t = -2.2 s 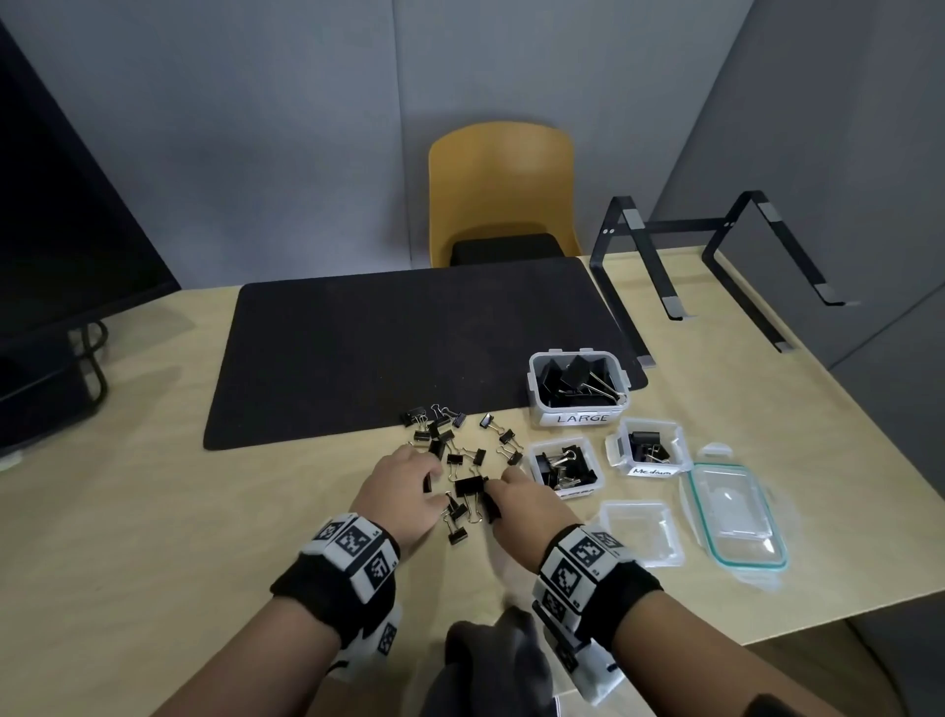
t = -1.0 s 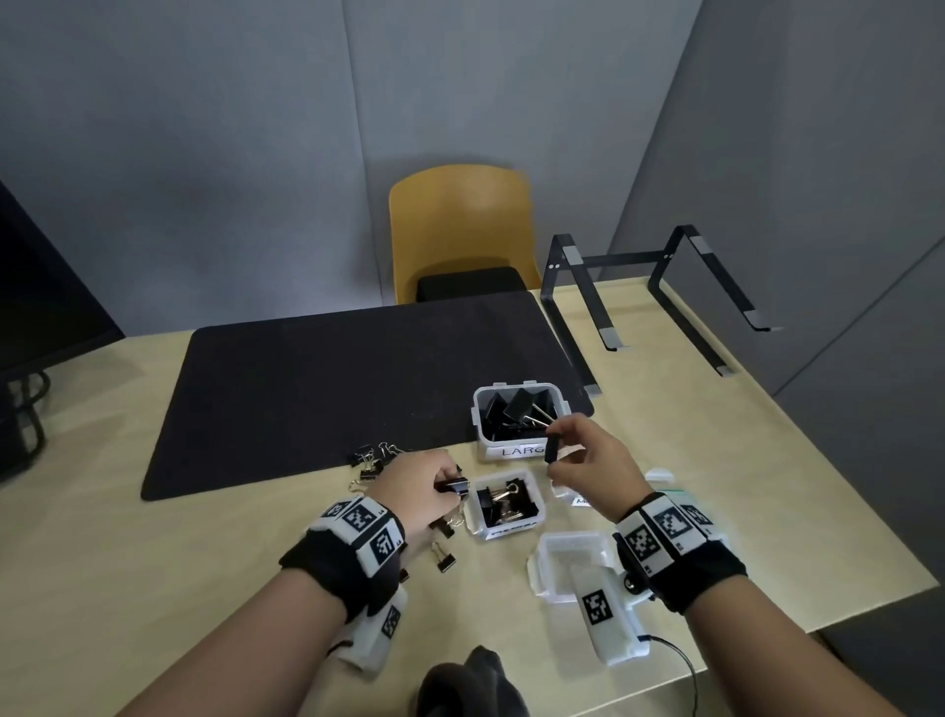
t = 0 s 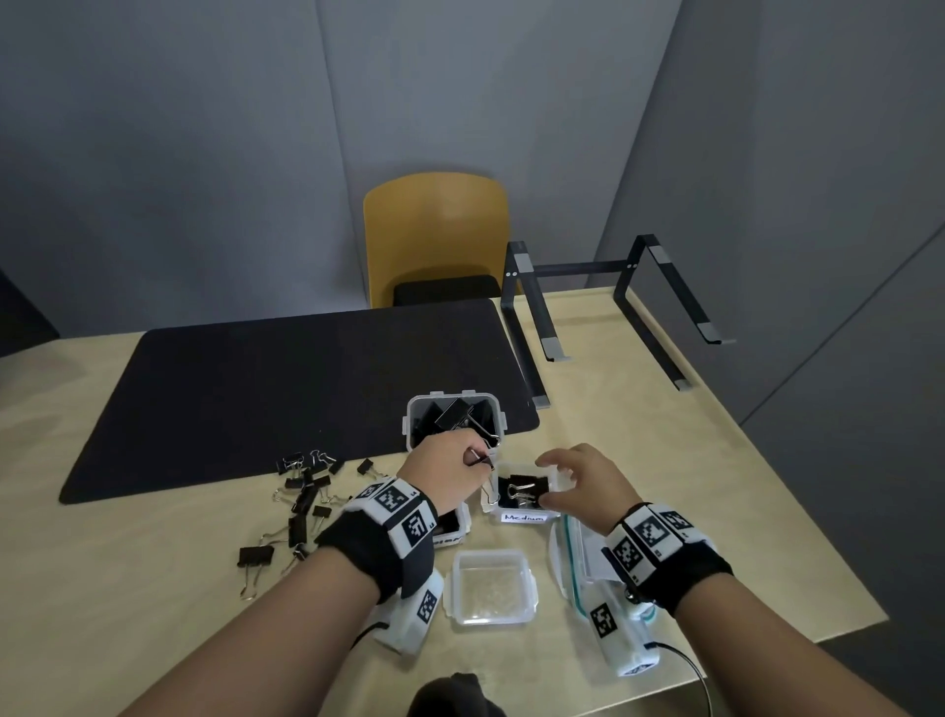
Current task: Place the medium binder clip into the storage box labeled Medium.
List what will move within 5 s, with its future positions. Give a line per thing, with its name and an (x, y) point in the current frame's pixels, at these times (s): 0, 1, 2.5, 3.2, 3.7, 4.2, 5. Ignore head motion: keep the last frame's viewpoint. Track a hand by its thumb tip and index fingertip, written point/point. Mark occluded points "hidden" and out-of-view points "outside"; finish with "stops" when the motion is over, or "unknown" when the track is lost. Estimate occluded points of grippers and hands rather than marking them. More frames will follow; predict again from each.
medium black binder clip: (255, 557) (255, 557) (234, 558) (238, 525) (242, 492) (348, 475) (469, 457)
medium black binder clip: (297, 529) (297, 529) (297, 529) (313, 518) (328, 501) (458, 476) (524, 490)
left hand: (486, 461)/(490, 455) (509, 472)/(516, 474) (252, 565)/(262, 529) (268, 521)/(260, 516) (270, 491)/(285, 485) (361, 478)/(375, 469) (470, 461)/(475, 447)
right hand: (542, 497)/(533, 463) (557, 489)/(544, 474) (333, 528)/(323, 520) (312, 523)/(314, 499) (313, 506)/(328, 488) (454, 479)/(457, 469) (552, 490)/(539, 478)

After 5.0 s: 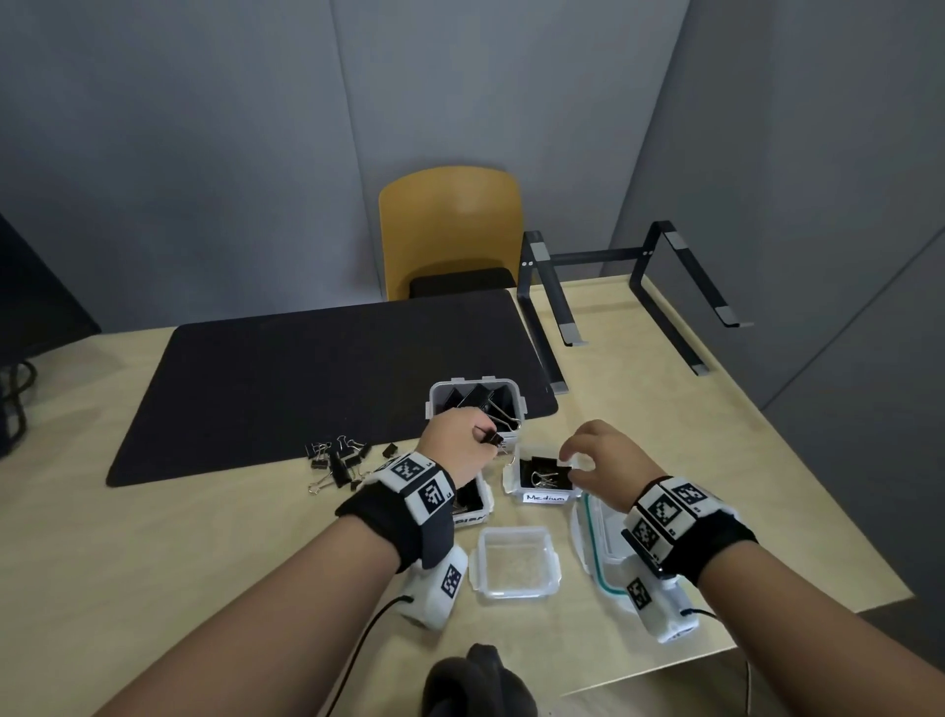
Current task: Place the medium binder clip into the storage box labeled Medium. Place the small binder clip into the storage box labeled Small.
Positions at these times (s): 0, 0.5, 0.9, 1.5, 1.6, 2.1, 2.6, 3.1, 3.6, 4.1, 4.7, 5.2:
medium black binder clip: (492, 438) (536, 444) (547, 454) (545, 462) (545, 463) (535, 469) (537, 470) (542, 474) (540, 474) (540, 474) hidden hidden
left hand: (492, 442)/(497, 429) (536, 443)/(537, 442) (538, 444)/(543, 428) (541, 458)/(551, 446) (541, 461)/(551, 452) (543, 468)/(543, 457) (533, 461)/(539, 461) (529, 466)/(527, 476) (529, 464)/(525, 473) (502, 477)/(507, 456) (336, 480)/(349, 471) (325, 483)/(338, 471)
right hand: (573, 471)/(559, 460) (575, 468)/(563, 452) (575, 463)/(562, 441) (574, 465)/(561, 445) (574, 464)/(562, 446) (576, 464)/(562, 446) (572, 461)/(563, 446) (558, 472)/(558, 468) (561, 472)/(559, 468) (550, 459)/(543, 453) (433, 480)/(422, 478) (395, 489)/(391, 488)

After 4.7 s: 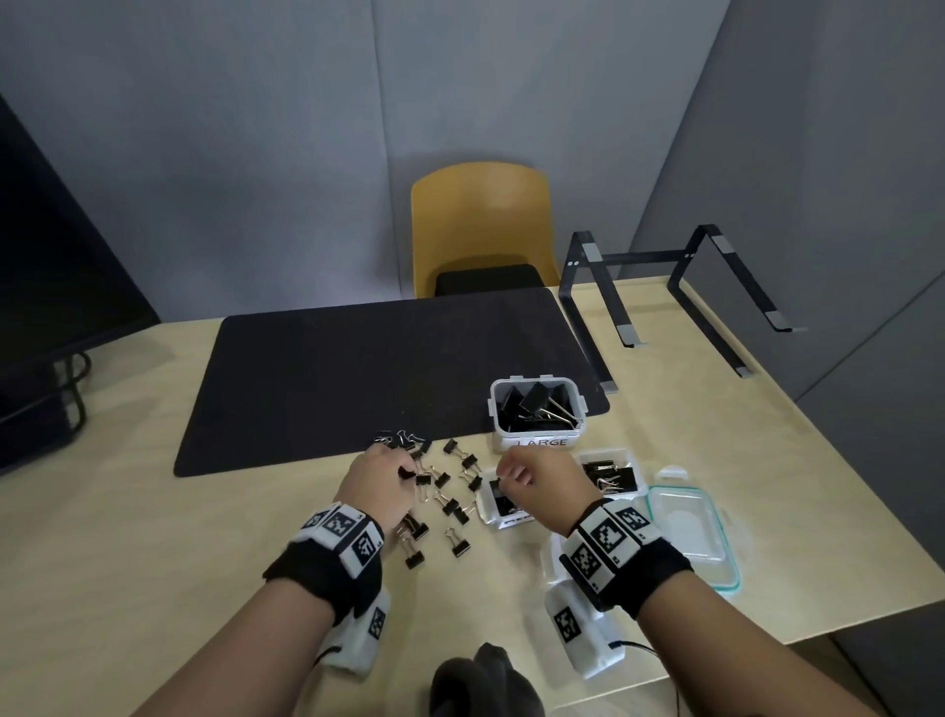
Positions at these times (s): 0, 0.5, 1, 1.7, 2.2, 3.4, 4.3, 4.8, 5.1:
medium black binder clip: (406, 473) (397, 478) (388, 492) (382, 496) (430, 460) (502, 494) hidden hidden hidden
clear storage box labeled MEDIUM: (505, 500) (505, 500) (505, 500) (505, 495) (513, 492) (528, 488) stops
left hand: (407, 474)/(416, 465) (392, 476)/(402, 465) (392, 496)/(392, 476) (388, 500)/(386, 491) (432, 467)/(439, 465) (515, 486)/(510, 477) (425, 501)/(432, 498) (419, 552)/(395, 534) (421, 556)/(414, 548)
right hand: (509, 476)/(496, 474) (468, 484)/(462, 483) (473, 484)/(463, 481) (516, 488)/(513, 472) (523, 508)/(531, 447) (523, 506)/(532, 449) (509, 500)/(505, 477) (451, 555)/(460, 535) (452, 549)/(462, 530)

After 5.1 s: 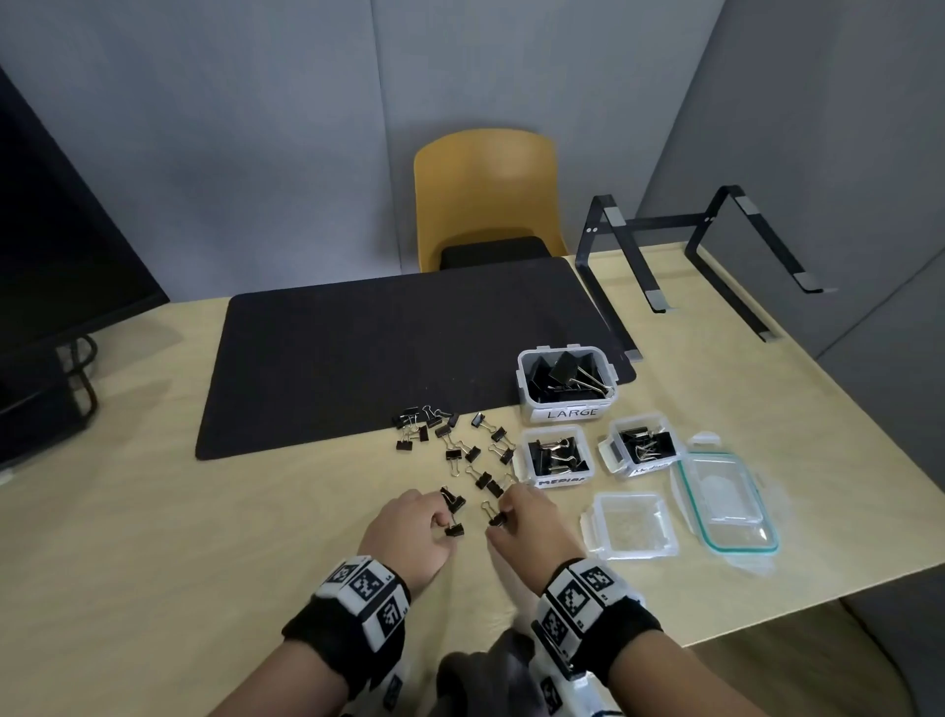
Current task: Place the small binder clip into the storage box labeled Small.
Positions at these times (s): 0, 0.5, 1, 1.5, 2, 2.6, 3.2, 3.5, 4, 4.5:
small black binder clip: (498, 519) (509, 518) (629, 503) (644, 524) (643, 525) (642, 528) hidden hidden hidden hidden
small black binder clip: (455, 529) (470, 516) (554, 512) (623, 528) (620, 532) (616, 536) hidden hidden hidden hidden
small black binder clip: (447, 495) (447, 495) (447, 495) (447, 495) (447, 495) (467, 503) (473, 502) (481, 494) (624, 511) hidden
small black binder clip: (456, 504) (456, 504) (456, 504) (456, 504) (456, 504) (475, 512) (483, 525) (483, 525) (483, 525) (468, 516)
small black binder clip: (495, 489) (495, 489) (495, 489) (495, 489) (494, 492) (494, 495) (551, 495) (615, 510) hidden hidden
left hand: (458, 530)/(452, 522) (469, 515)/(466, 506) (555, 517)/(553, 511) (636, 530)/(625, 516) (494, 507)/(490, 486) (458, 508)/(455, 494) (461, 507)/(465, 506) (477, 498)/(478, 493) (622, 507)/(621, 496) (549, 496)/(552, 487)
right hand: (489, 521)/(498, 502) (512, 518)/(505, 501) (630, 507)/(621, 490) (645, 524)/(638, 503) (575, 501)/(568, 490) (498, 503)/(495, 486) (550, 492)/(548, 487) (614, 508)/(610, 498) (649, 502)/(645, 489) (612, 482)/(606, 471)

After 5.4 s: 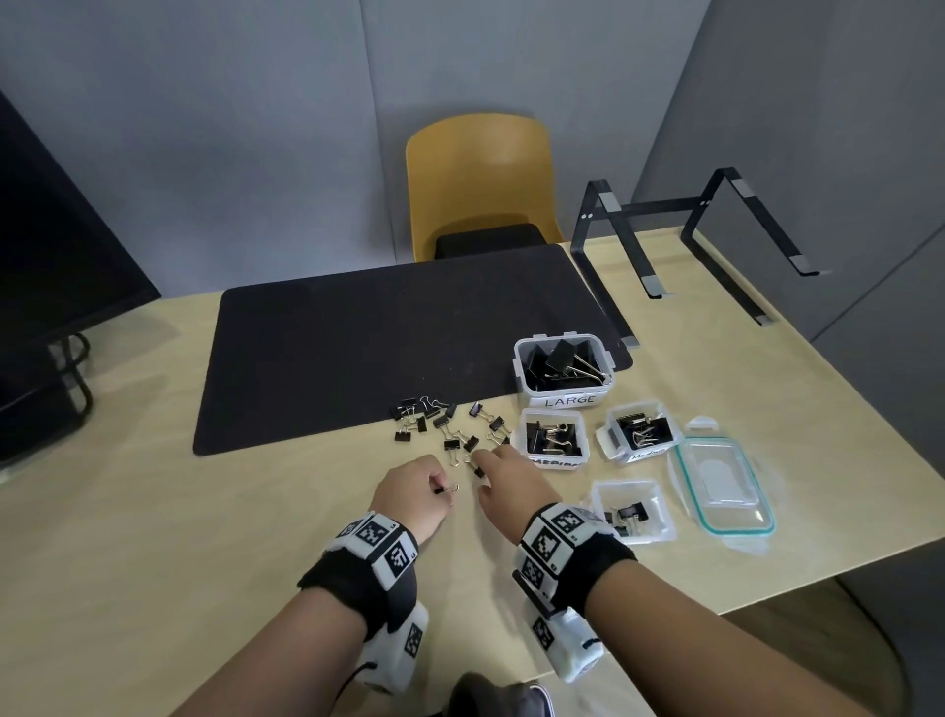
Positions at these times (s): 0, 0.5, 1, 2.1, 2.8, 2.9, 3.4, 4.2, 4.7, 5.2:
small black binder clip: (440, 489) (441, 492) (442, 496) (599, 491) hidden hidden hidden hidden hidden hidden
small black binder clip: (478, 472) (480, 485) (481, 495) hidden hidden hidden hidden hidden hidden hidden
small black binder clip: (452, 445) (452, 445) (452, 445) (452, 445) (452, 445) (452, 445) (440, 450) (500, 465) (613, 493) hidden
small black binder clip: (471, 444) (471, 444) (471, 444) (471, 444) (471, 444) (471, 444) (506, 452) (574, 467) hidden hidden
left hand: (448, 490)/(449, 489) (444, 493)/(447, 493) (444, 497)/(447, 496) (591, 490)/(599, 487) (462, 450)/(461, 435) (455, 447)/(451, 430) (439, 455)/(447, 440) (497, 470)/(510, 463) (620, 493)/(623, 489) (506, 460)/(512, 455)
right hand: (490, 478)/(475, 457) (486, 483)/(484, 469) (489, 495)/(483, 472) (636, 488)/(634, 485) (528, 466)/(516, 463) (506, 469)/(493, 455) (473, 457)/(463, 444) (565, 474)/(556, 467) (641, 485)/(633, 474) (562, 453)/(551, 446)

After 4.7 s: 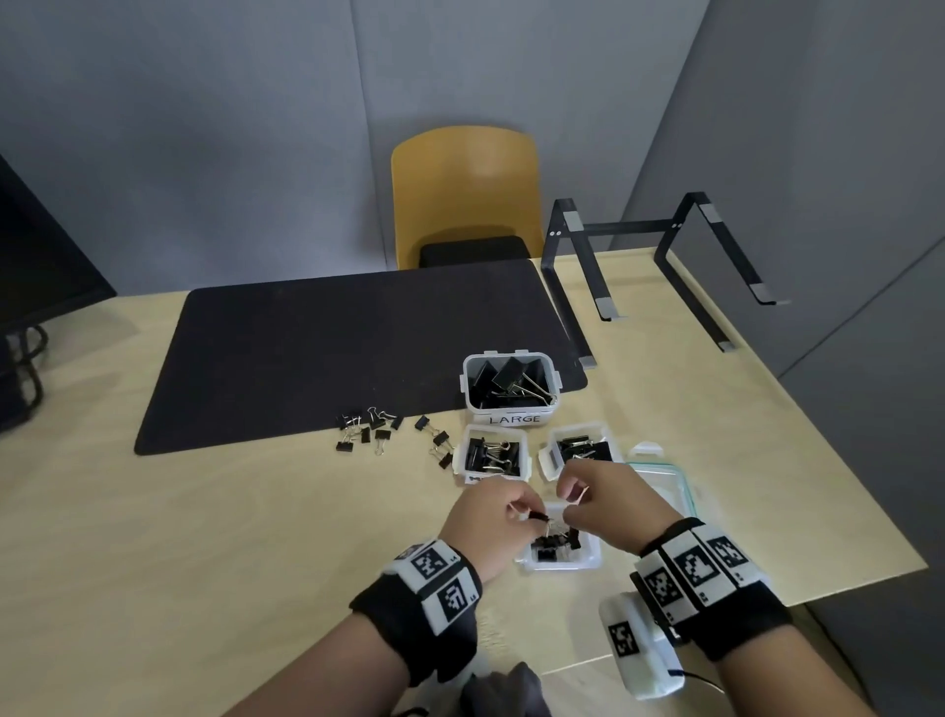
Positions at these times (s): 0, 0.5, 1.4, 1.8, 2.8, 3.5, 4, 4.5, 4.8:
small black binder clip: (382, 435) (382, 435) (380, 447) (368, 463) (482, 491) hidden hidden hidden hidden
small black binder clip: (446, 460) (446, 460) hidden hidden (563, 525) hidden hidden hidden hidden
small black binder clip: (344, 446) (344, 446) (344, 446) (344, 446) (344, 446) (344, 446) (346, 447) (354, 456) (364, 466)
left hand: (544, 517)/(548, 513) (441, 476)/(447, 471) (377, 454)/(388, 438) (369, 464)/(374, 456) (491, 497)/(501, 488) (392, 463)/(390, 453) (353, 451)/(344, 441) (362, 462)/(355, 452) (374, 472)/(370, 461)
right hand: (568, 509)/(559, 499) (489, 474)/(481, 465) (439, 484)/(429, 466) (423, 481)/(414, 475) (562, 524)/(562, 514) (467, 453)/(461, 440) (435, 445)/(432, 430) (423, 464)/(422, 438) (422, 481)/(419, 464)

